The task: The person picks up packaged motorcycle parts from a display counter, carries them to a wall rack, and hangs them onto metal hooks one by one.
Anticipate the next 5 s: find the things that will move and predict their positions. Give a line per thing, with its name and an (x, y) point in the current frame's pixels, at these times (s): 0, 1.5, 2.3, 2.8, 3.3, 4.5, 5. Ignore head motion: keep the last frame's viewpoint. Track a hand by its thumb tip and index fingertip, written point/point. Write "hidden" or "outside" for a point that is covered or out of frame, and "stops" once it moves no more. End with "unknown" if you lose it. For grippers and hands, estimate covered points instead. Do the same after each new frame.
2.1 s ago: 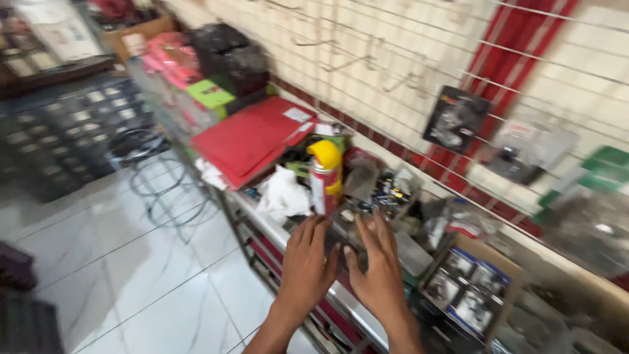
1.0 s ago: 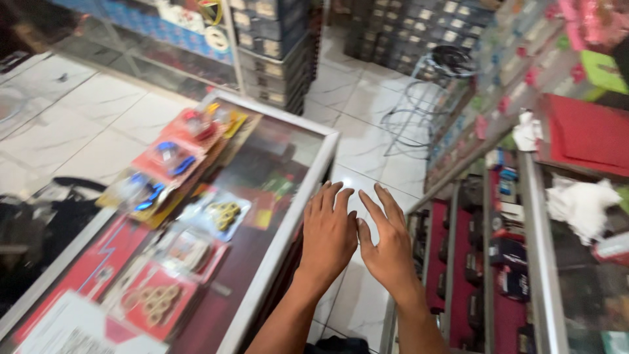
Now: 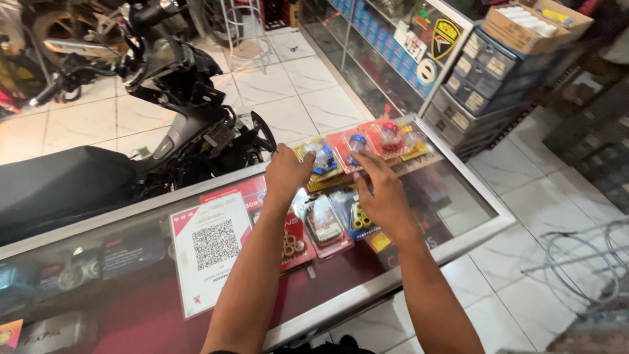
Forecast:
yellow blister pack with blue part: (318, 158) (335, 167) outside outside outside hidden hidden
left hand: (313, 152)/(288, 154) (341, 178)/(324, 158) (547, 334)/(537, 335) outside outside unknown
right hand: (357, 177)/(355, 152) (359, 158)/(355, 142) (549, 347)/(536, 342) outside outside unknown

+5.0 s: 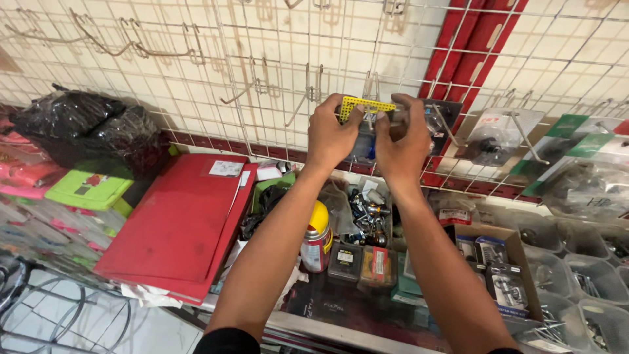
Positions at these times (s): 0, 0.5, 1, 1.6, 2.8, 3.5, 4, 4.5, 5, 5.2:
yellow blister pack with blue part: (366, 129) (365, 109) (363, 110) (365, 107) (361, 113) (363, 120) (368, 124) stops
left hand: (360, 108)/(354, 106) (362, 95)/(350, 92) (359, 98)/(335, 93) (356, 101)/(338, 94) (352, 157)/(343, 109) (351, 205)/(329, 164) (347, 241)/(324, 203) (345, 313)/(313, 283) outside outside
right hand: (382, 115)/(395, 99) (367, 119)/(369, 104) (364, 117)/(365, 103) (356, 147)/(363, 110) (362, 156)/(361, 116) (362, 174)/(366, 119) (360, 217)/(368, 160) (364, 316)/(365, 253) outside outside

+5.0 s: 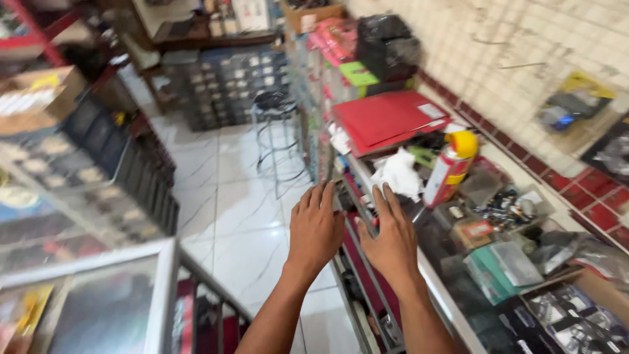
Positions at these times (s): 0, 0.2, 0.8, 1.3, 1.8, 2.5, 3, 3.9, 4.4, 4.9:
left hand: (342, 215)/(330, 181) (305, 245)/(288, 215) outside outside outside outside outside outside outside outside
right hand: (359, 223)/(376, 186) (326, 253)/(339, 212) outside outside outside outside outside outside outside outside

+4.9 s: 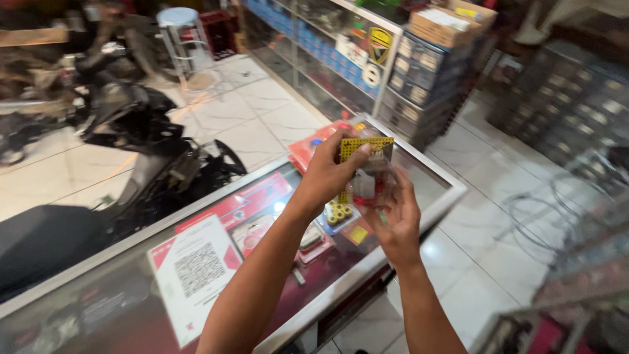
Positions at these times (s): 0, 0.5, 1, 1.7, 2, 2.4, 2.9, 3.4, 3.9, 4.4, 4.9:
yellow blister pack with red part: (367, 171) (546, 246) outside outside outside outside outside outside outside hidden hidden
left hand: (371, 151)/(363, 147) (563, 221)/(557, 211) outside outside outside outside outside outside unknown
right hand: (362, 207)/(389, 165) (545, 301)/(581, 254) outside outside outside outside outside outside unknown

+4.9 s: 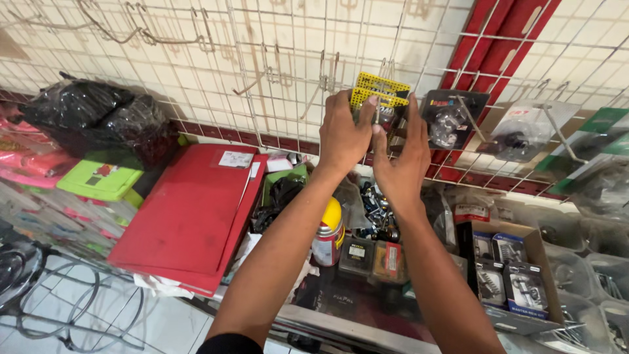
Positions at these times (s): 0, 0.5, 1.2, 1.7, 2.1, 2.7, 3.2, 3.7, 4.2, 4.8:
yellow blister pack with red part: (379, 110) (381, 112) (367, 120) stops
left hand: (374, 101)/(352, 94) (369, 103)/(351, 102) (360, 186)/(343, 152) (281, 266)/(258, 238) outside outside outside unknown
right hand: (377, 128)/(414, 93) (375, 134)/(417, 102) (372, 202)/(394, 165) (305, 289)/(308, 244) outside outside outside unknown

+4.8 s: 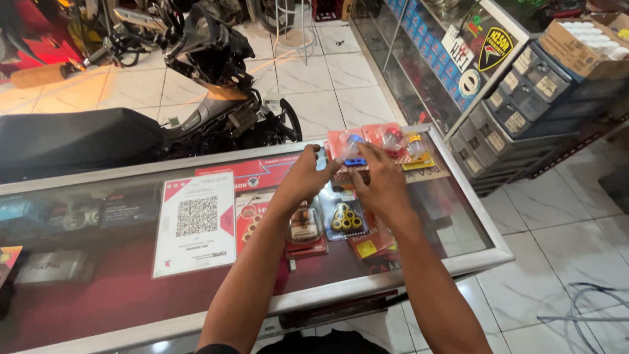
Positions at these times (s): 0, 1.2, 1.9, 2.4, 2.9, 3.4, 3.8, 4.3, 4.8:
orange blister pack with blue part: (349, 149) (337, 155) (382, 267) (482, 328) outside outside outside hidden hidden
left hand: (342, 161)/(317, 149) (333, 157)/(322, 149) (376, 253)/(372, 244) (511, 316)/(509, 312) outside outside outside unknown
right hand: (353, 173)/(361, 141) (356, 171)/(364, 141) (384, 298)/(424, 248) outside/(553, 336) outside outside outside unknown

